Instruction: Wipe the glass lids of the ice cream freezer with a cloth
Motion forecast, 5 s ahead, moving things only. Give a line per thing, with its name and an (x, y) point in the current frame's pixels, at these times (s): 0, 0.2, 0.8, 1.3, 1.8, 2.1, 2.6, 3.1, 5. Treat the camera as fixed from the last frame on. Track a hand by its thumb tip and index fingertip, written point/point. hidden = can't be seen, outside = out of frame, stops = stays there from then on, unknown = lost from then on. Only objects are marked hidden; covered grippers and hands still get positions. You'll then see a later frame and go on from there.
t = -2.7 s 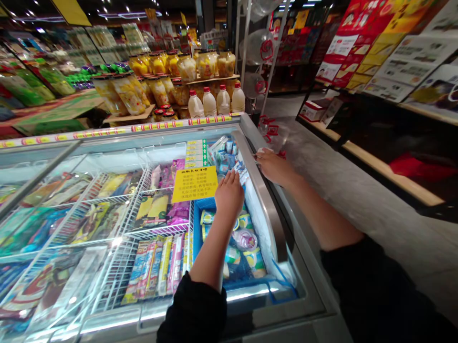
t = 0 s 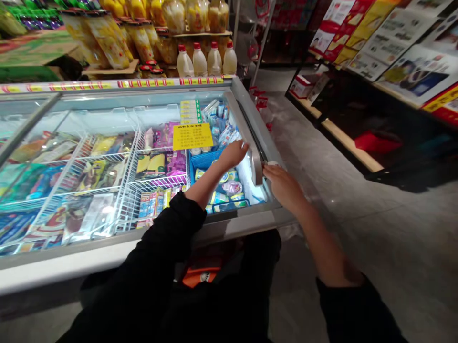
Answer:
white cleaning cloth: (270, 165) (273, 179) (236, 201) (220, 208) (218, 225) (212, 231) (213, 229) (206, 229) (266, 198)
left hand: (247, 143)/(246, 148) (252, 174)/(253, 167) (201, 211)/(214, 199) (182, 218)/(193, 203) (184, 213)/(193, 200) (185, 214)/(194, 202) (188, 214)/(195, 203) (188, 215)/(197, 203) (266, 154)/(264, 153)
right hand: (272, 178)/(257, 171) (277, 194)/(262, 179) (242, 213)/(227, 197) (231, 217)/(218, 205) (212, 233)/(205, 220) (214, 243)/(200, 233) (209, 243)/(204, 229) (201, 240)/(194, 233) (260, 202)/(255, 191)

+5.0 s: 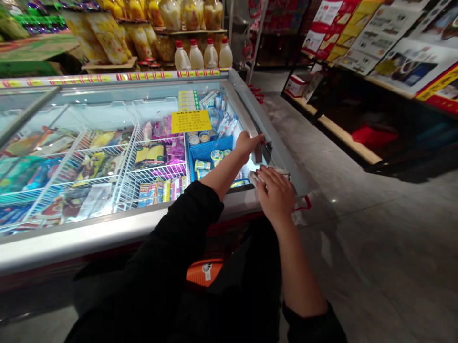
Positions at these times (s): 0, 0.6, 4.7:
sliding glass freezer lid with handle and yellow notice: (143, 140) (144, 138) (99, 148)
left hand: (264, 135)/(263, 134) (262, 136)/(262, 139) (139, 133)/(137, 119)
right hand: (261, 179)/(255, 171) (259, 173)/(260, 159) unknown

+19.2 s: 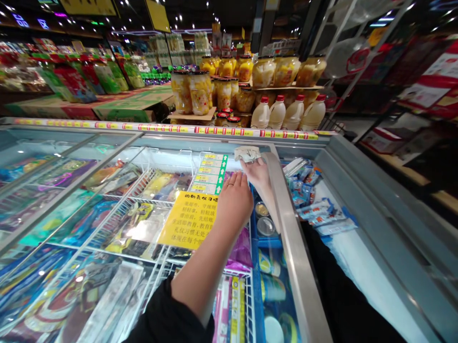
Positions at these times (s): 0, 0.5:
right hand: (256, 159)/(258, 155) (243, 160)/(246, 157)

